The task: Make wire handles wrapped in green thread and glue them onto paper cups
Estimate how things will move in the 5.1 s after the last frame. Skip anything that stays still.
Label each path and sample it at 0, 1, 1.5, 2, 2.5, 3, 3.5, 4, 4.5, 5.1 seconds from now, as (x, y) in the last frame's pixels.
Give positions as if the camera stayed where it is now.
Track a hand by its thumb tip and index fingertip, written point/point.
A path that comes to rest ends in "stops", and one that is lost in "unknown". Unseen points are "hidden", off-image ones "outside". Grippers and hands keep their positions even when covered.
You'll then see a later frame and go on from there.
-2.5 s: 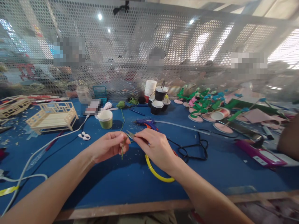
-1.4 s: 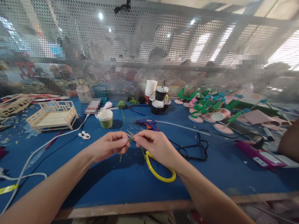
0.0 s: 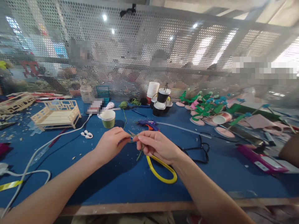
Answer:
green thread-wrapped wire handle: (134, 138) (132, 140) (132, 138) (131, 139) (139, 121) (130, 129) (129, 136) (130, 133) (131, 136) (129, 130)
left hand: (130, 139)/(130, 140) (128, 139)/(131, 139) (128, 137)/(132, 135) (127, 135)/(127, 134) (127, 131)/(127, 132) (127, 131)/(125, 132) (128, 131)/(126, 133) (126, 130)/(127, 135) (126, 129)/(126, 136) (127, 140)/(130, 134)
right hand: (138, 137)/(136, 142) (134, 140)/(135, 147) (134, 140)/(135, 145) (136, 138)/(136, 144) (143, 126)/(141, 129) (138, 131)/(139, 127) (131, 141)/(131, 147) (136, 131)/(133, 136) (139, 127)/(137, 135) (139, 125)/(136, 130)

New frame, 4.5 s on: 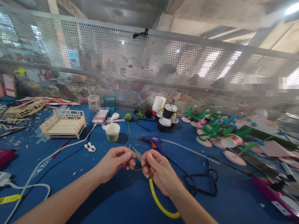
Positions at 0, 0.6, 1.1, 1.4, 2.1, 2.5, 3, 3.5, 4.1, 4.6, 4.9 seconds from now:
green thread-wrapped wire handle: (138, 161) (136, 152) (137, 155) (133, 147) (130, 139) (124, 131) (126, 134) stops
blue hot glue gun: (155, 142) (155, 142) (155, 142) (152, 140) (153, 131) (160, 130) (161, 142) (159, 145) stops
left hand: (133, 152)/(133, 158) (133, 162)/(137, 156) (132, 159)/(137, 160) (128, 152)/(132, 154) (126, 141)/(127, 146) (122, 136)/(122, 140) (122, 137)/(123, 142) (122, 141)/(122, 144) stops
right hand: (147, 152)/(145, 160) (147, 148)/(143, 153) (146, 144)/(142, 150) (156, 145)/(156, 146) (154, 140)/(154, 139) (151, 135)/(148, 139) (150, 148)/(149, 153) (151, 149)/(149, 153) (150, 152)/(148, 152) stops

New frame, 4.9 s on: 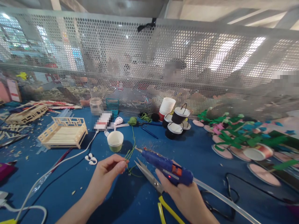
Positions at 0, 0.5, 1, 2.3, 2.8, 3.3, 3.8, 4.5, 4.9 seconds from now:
right hand: (158, 175)/(157, 172) (162, 179)/(157, 172) (165, 179)/(158, 172) (158, 170)/(155, 170) (166, 179)/(158, 171) (168, 181)/(159, 171) (166, 180)/(156, 173) (163, 179)/(157, 171) (161, 172)/(157, 174)

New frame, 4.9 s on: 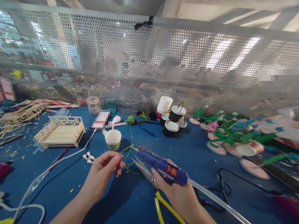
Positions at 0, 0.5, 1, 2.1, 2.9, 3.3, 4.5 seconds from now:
green thread-wrapped wire handle: (125, 149) (125, 149) (125, 150) (115, 149) stops
blue hot glue gun: (164, 166) (165, 165) (166, 166) (167, 173) (166, 173) (167, 173) (164, 175)
left hand: (122, 157)/(121, 159) (122, 156)/(122, 159) (122, 156)/(122, 159) (113, 153)/(116, 153) stops
right hand: (157, 168)/(153, 171) (157, 171)/(154, 168) (158, 167)/(154, 169) (153, 174)/(151, 178) (153, 174)/(152, 178) (153, 178)/(151, 175) (152, 177)/(152, 181)

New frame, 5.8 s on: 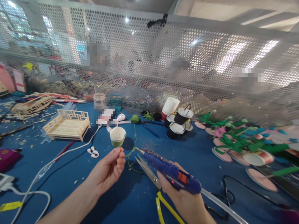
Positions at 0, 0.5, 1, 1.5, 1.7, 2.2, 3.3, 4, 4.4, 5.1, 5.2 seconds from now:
green thread-wrapped wire handle: (121, 146) (120, 146) (120, 144) (115, 136) (116, 136) (124, 122) (123, 122) (119, 123) (120, 124) (119, 126) (119, 126)
blue hot glue gun: (174, 172) (174, 171) (171, 172) (175, 152) (175, 148) (181, 141) hidden (167, 149) stops
left hand: (119, 151)/(122, 150) (119, 151)/(121, 149) (118, 150)/(120, 148) (115, 145)/(115, 142) (116, 144)/(117, 143) (122, 129)/(122, 130) (122, 122)/(123, 126) (117, 125)/(116, 126) (116, 126)/(117, 127) (115, 128)/(115, 130) (115, 128)/(115, 130)
right hand: (158, 173)/(158, 177) (158, 174)/(160, 180) (157, 175)/(160, 190) (164, 159)/(165, 168) (166, 153)/(165, 157) (175, 144)/(177, 152) (125, 124)/(124, 125) (124, 124)/(125, 126) (123, 126)/(124, 128) (122, 129)/(123, 130) (123, 129)/(123, 131)

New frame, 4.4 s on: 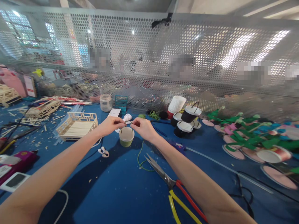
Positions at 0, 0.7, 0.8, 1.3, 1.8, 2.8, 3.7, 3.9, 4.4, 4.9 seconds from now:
green thread-wrapped wire handle: (128, 123) (128, 125) (128, 125) (128, 126) (128, 127) (128, 127) (129, 131) (129, 132) (140, 140) (155, 159)
green paper cup: (127, 137) (127, 137) (127, 137) (127, 137) (127, 137) (127, 137) (128, 140) (129, 141) (140, 149) (153, 167)
left hand: (125, 125)/(126, 126) (124, 127)/(124, 129) (124, 127)/(124, 129) (124, 128)/(123, 131) (123, 129)/(123, 133) (122, 133)/(122, 134) (123, 142)/(124, 138) (124, 143)/(125, 139) (133, 154)/(136, 151) (146, 175)/(151, 174)
right hand: (132, 125)/(133, 127) (131, 128)/(132, 130) (131, 128)/(132, 130) (133, 129)/(133, 131) (133, 129)/(133, 131) (134, 130)/(133, 130) (134, 134)/(132, 134) (134, 133)/(133, 136) (145, 139)/(142, 141) (161, 155)/(157, 159)

